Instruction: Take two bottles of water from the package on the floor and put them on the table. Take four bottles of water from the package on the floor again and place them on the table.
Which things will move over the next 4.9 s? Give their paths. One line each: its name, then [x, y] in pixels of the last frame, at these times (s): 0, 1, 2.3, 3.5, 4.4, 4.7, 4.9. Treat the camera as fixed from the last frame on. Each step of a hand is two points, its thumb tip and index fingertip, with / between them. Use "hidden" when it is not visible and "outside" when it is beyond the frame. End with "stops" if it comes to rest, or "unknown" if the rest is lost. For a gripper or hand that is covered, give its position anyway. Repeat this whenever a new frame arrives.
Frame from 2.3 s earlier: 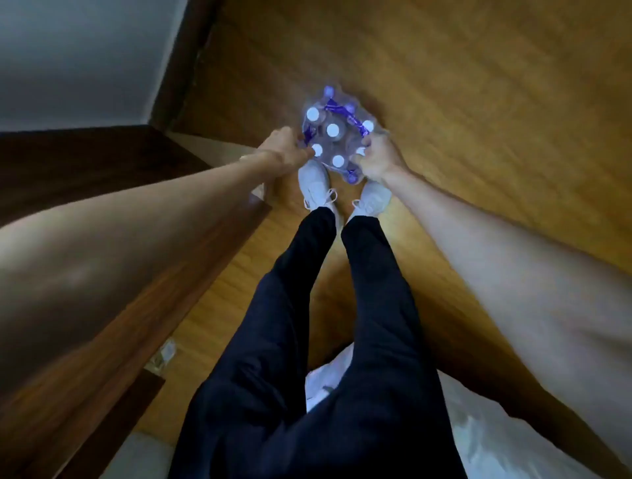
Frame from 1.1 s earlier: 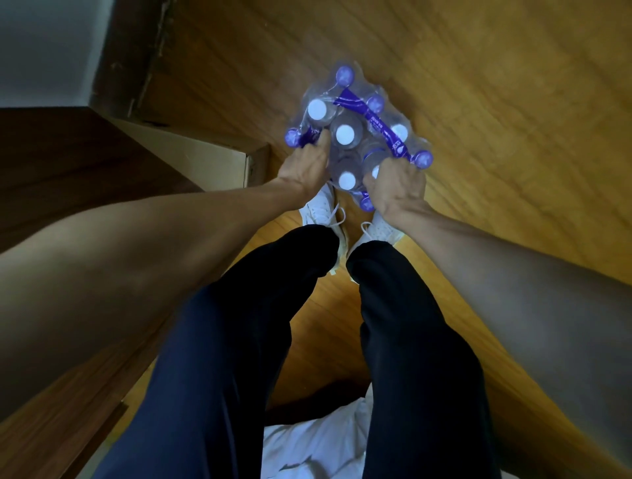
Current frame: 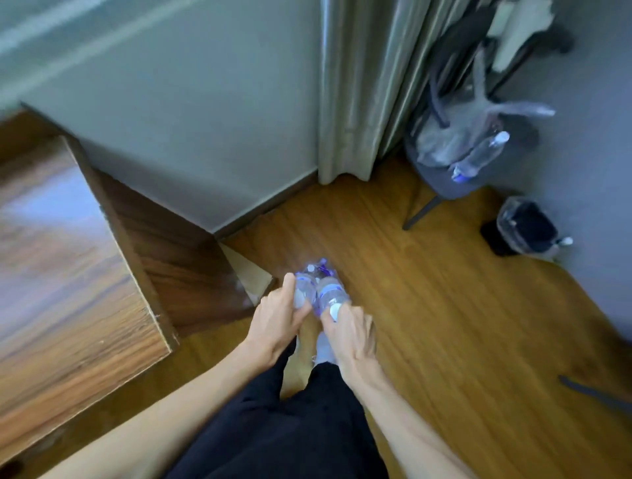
clear water bottle with white cap: [304, 290] outside outside outside outside stops
clear water bottle with white cap: [333, 297] outside outside outside outside stops
left hand: [309, 299]/[293, 290] outside outside outside outside outside outside
right hand: [332, 303]/[344, 316] outside outside outside outside outside outside

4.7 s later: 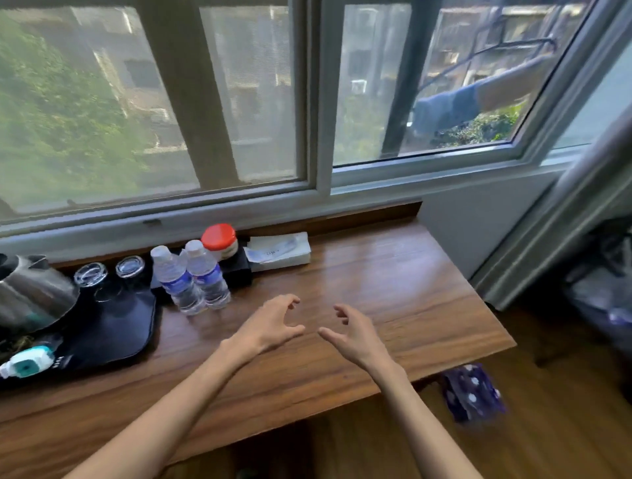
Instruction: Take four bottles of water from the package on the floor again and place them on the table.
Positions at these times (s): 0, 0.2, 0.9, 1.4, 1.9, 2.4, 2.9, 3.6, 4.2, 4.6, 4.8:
clear water bottle with white cap: hidden hidden hidden [476, 381] [476, 381] [476, 381] [475, 379] [523, 353] outside outside [623, 298]
clear water bottle with white cap: hidden hidden hidden [473, 396] [473, 396] [473, 396] [495, 387] [534, 371] outside outside outside
left hand: [307, 325]/[300, 299] [359, 338]/[352, 309] [527, 336]/[525, 319] [571, 343]/[560, 330] [546, 354]/[532, 351] [488, 380]/[480, 377] [477, 385]/[473, 372] [527, 358]/[519, 348] outside outside [617, 279]/[608, 279]
right hand: [318, 325]/[335, 301] [375, 345]/[390, 322] [542, 363]/[551, 357] [581, 366]/[586, 367] [556, 384]/[556, 389] [487, 395]/[488, 396] [470, 391]/[473, 390] [536, 368]/[542, 371] outside outside [631, 282]/outside

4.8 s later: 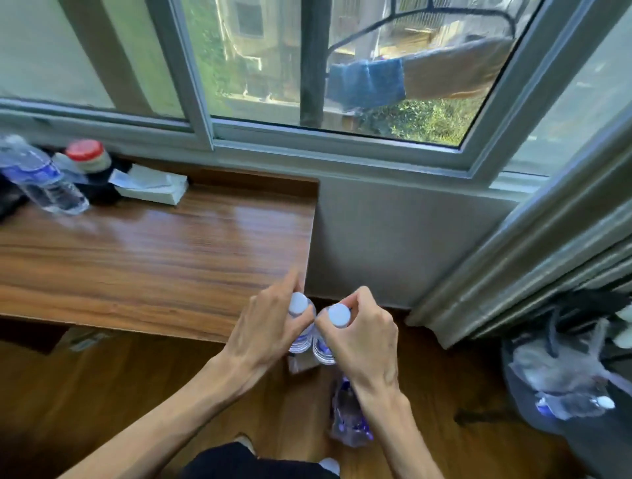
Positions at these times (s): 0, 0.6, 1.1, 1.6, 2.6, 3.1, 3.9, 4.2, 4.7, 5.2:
clear water bottle with white cap: [300, 325] [67, 288] outside outside outside outside outside outside outside outside
clear water bottle with white cap: [330, 335] [114, 287] [28, 239] outside outside outside outside outside outside outside
left hand: [315, 304]/[296, 297] [97, 255]/[67, 257] [20, 220]/outside outside outside outside outside outside outside outside
right hand: [322, 312]/[344, 312] [109, 266]/[132, 259] [23, 225]/[50, 222] outside/[3, 187] outside/[6, 156] outside/[25, 171] outside/[14, 184] outside outside outside

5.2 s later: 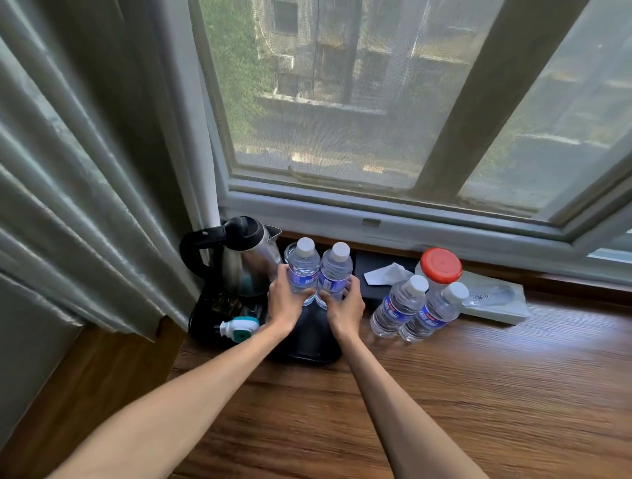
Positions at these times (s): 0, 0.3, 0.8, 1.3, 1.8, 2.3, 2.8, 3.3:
clear water bottle with white cap: [398, 306] [398, 306] [398, 306] [400, 304] [359, 314] [298, 309] [298, 294] [300, 294]
clear water bottle with white cap: [433, 312] [433, 312] [433, 312] [434, 310] [405, 319] [333, 312] [330, 300] [331, 301]
left hand: [317, 292]/[295, 275] [315, 306]/[288, 279] [392, 343]/[377, 316] [413, 333]/[394, 307] [377, 333]/[351, 307] [315, 334]/[295, 317] [309, 320]/[294, 303] [312, 318]/[292, 303]
right hand: [318, 293]/[336, 278] [325, 302]/[347, 287] [417, 339]/[444, 335] [413, 330]/[429, 316] [380, 332]/[403, 318] [313, 327]/[334, 312] [309, 315]/[334, 301] [311, 319]/[334, 304]

